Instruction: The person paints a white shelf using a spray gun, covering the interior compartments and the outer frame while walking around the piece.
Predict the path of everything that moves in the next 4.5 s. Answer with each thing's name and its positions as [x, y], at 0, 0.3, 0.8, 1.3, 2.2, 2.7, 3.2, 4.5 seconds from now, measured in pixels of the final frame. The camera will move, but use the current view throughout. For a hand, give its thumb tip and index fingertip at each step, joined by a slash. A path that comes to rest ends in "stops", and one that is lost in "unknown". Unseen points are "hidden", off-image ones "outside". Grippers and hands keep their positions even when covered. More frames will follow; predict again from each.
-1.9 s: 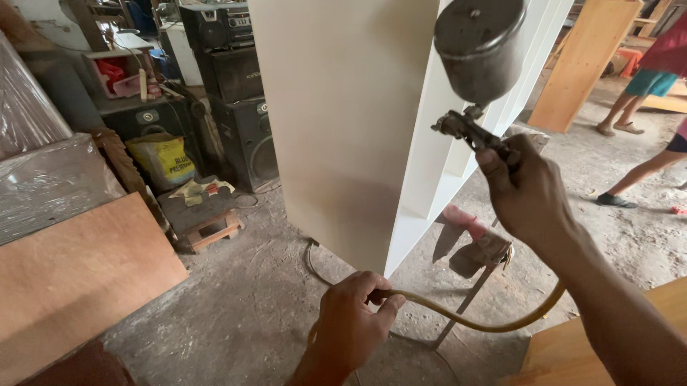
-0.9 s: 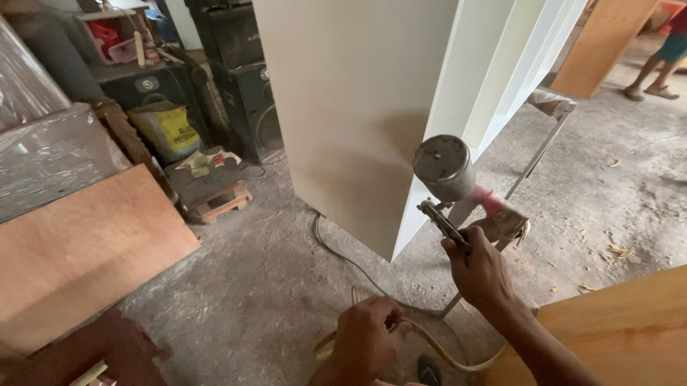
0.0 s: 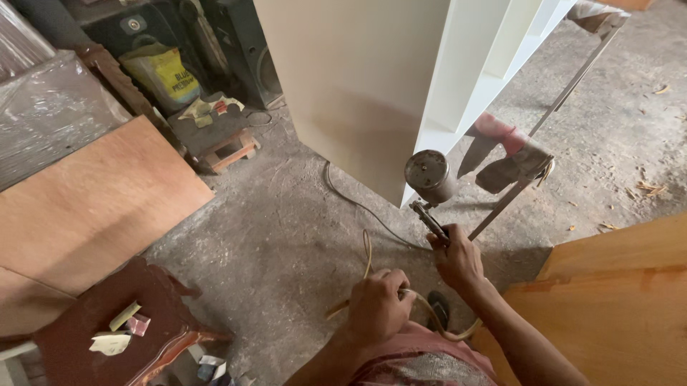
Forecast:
metal spray gun with paint cup: [428, 204] [422, 220] [420, 216] [443, 183] [523, 39] outside outside outside
yellow air hose: [427, 307] [423, 311] [424, 307] [429, 291] [470, 250] [507, 191] [538, 123] outside
left hand: [413, 295]/[404, 290] [414, 299]/[404, 291] [412, 293]/[402, 287] [411, 273]/[401, 264] [424, 230]/[411, 226] [444, 176]/[429, 170] [461, 120]/[446, 118] outside
right hand: [432, 235]/[443, 233] [424, 247]/[435, 246] [423, 243]/[434, 243] [445, 219]/[459, 215] [525, 99]/[547, 98] outside outside outside

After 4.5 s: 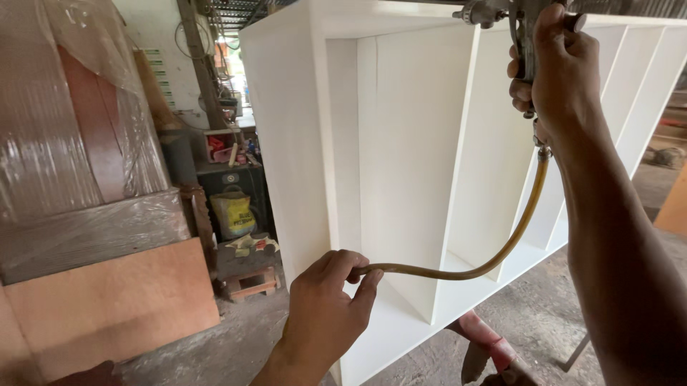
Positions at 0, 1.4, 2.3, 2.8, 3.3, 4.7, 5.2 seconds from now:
metal spray gun with paint cup: [524, 21] [474, 10] [476, 22] [527, 27] [517, 66] [445, 372] outside
yellow air hose: [440, 274] [410, 268] [413, 275] [451, 269] [465, 293] outside outside
left hand: [379, 272]/[364, 269] [325, 280]/[312, 272] [350, 287]/[338, 279] [394, 283]/[383, 274] [408, 305]/[399, 297] outside outside
right hand: [563, 1]/[522, 56] [496, 2]/[464, 52] [496, 23]/[468, 70] [544, 20]/[521, 66] [523, 78]/[513, 108] outside outside

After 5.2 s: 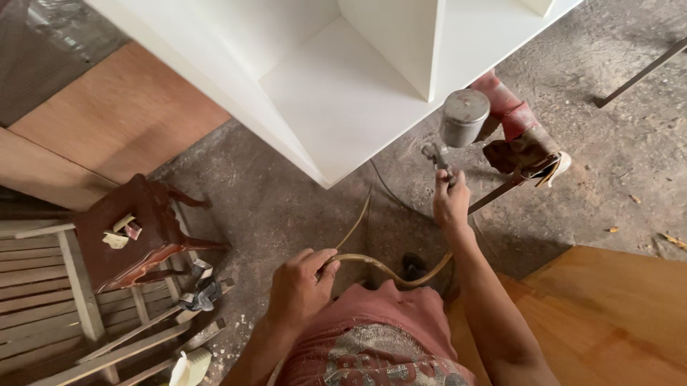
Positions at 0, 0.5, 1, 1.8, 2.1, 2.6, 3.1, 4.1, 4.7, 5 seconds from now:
metal spray gun with paint cup: [451, 145] [390, 183] [411, 170] [482, 106] [503, 92] [465, 123] [520, 89] [502, 76] [530, 52] [539, 51]
yellow air hose: [381, 267] [353, 277] [366, 273] [448, 193] [448, 187] [448, 189] [495, 168] [528, 126] [533, 124] [533, 122]
left hand: [336, 265]/[333, 250] [318, 270]/[314, 258] [332, 266]/[329, 254] [413, 192]/[409, 186] [416, 188]/[410, 182] [419, 183]/[414, 176] [467, 169]/[461, 162] [505, 130]/[495, 124] stops
right hand: [440, 171]/[447, 175] [389, 210]/[398, 212] [411, 197]/[419, 197] [474, 130]/[479, 133] [491, 117]/[494, 124] [468, 148]/[477, 154] [519, 116]/[528, 118] [507, 98]/[510, 104] [531, 75]/[531, 86] [535, 74]/[534, 88]

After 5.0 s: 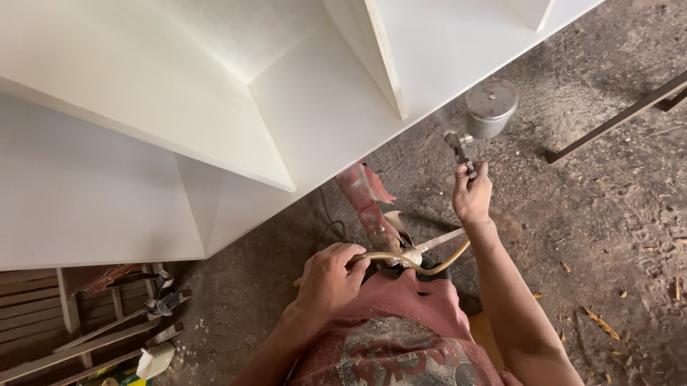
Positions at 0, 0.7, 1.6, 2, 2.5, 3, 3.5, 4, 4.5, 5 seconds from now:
metal spray gun with paint cup: [473, 134] [390, 169] [425, 153] [472, 124] [509, 98] [466, 116] [509, 95] [565, 75] [507, 103] [564, 71]
yellow air hose: [397, 257] [382, 274] [406, 263] [457, 231] [485, 209] [475, 210] [479, 211] [491, 206] [491, 210] [503, 205]
left hand: [365, 261]/[362, 250] [356, 275]/[352, 263] [383, 269]/[379, 256] [430, 235]/[423, 222] [457, 215]/[449, 206] [449, 212]/[441, 200] [449, 215]/[442, 207] [457, 212]/[451, 206] [460, 210]/[454, 203] [468, 211]/[458, 211]
right hand: [459, 165]/[467, 170] [398, 201]/[407, 192] [429, 185]/[441, 179] [471, 154]/[481, 152] [498, 129]/[505, 131] [469, 147]/[474, 148] [504, 128]/[509, 134] [546, 107]/[545, 117] [508, 140]/[506, 146] [551, 106]/[549, 115]

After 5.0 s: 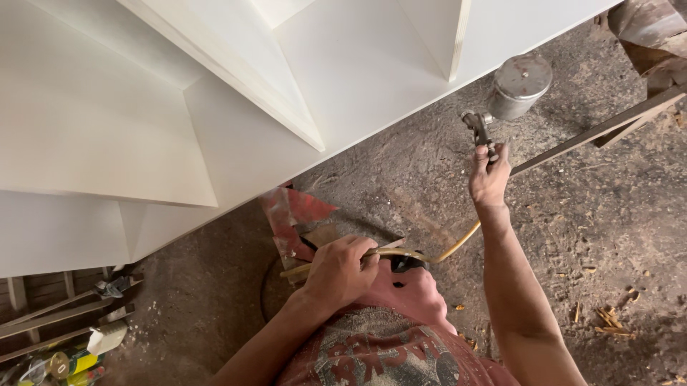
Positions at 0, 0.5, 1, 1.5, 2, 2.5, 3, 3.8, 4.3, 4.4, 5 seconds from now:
metal spray gun with paint cup: [498, 114] [495, 113] [404, 156] [361, 173] [439, 144] [475, 129] [529, 102] [521, 90] [568, 78] [584, 75] [533, 90]
yellow air hose: [408, 253] [405, 253] [353, 280] [331, 288] [348, 273] [402, 247] [489, 205] [508, 192] [511, 193] [513, 190] [505, 195]
left hand: [375, 256]/[367, 254] [369, 256]/[365, 250] [322, 276]/[317, 268] [302, 291]/[298, 277] [318, 276]/[318, 262] [377, 246]/[374, 236] [462, 205]/[456, 196] [483, 192]/[474, 184] [481, 198]/[471, 190] [483, 196]/[475, 187] [474, 195]/[464, 188]
right hand: [480, 149]/[484, 152] [478, 146]/[480, 147] [402, 190]/[413, 189] [363, 204]/[374, 194] [424, 173]/[434, 174] [457, 160]/[464, 163] [513, 133]/[509, 141] [515, 121]/[515, 128] [552, 108]/[549, 120] [563, 103]/[561, 115] [530, 124]/[523, 132]

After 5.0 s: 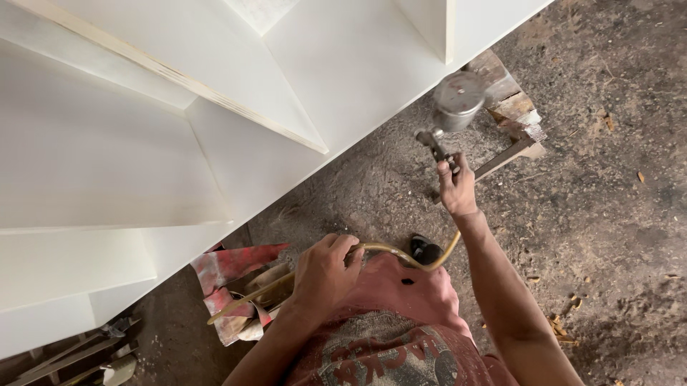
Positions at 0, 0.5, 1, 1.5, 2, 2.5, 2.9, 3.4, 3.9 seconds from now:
metal spray gun with paint cup: [447, 129] [508, 101] [440, 120] [365, 161] [439, 121] [543, 122] [537, 114] [563, 96] [530, 111]
yellow air hose: [393, 250] [398, 243] [379, 248] [365, 255] [372, 259] [398, 266] [530, 240] [485, 255] [482, 258]
left hand: [361, 252]/[354, 244] [363, 253]/[356, 244] [344, 248]/[339, 237] [339, 254]/[333, 244] [340, 265]/[338, 253] [352, 265]/[350, 254] [509, 243]/[500, 246] [585, 233]/[573, 234] [587, 234]/[573, 228]
right hand: [441, 165]/[446, 167] [486, 130]/[491, 138] [431, 155]/[439, 157] [373, 192]/[384, 186] [427, 156]/[442, 154] [514, 161]/[520, 150] [556, 154]/[552, 130] [573, 133]/[570, 128] [549, 147]/[547, 141]

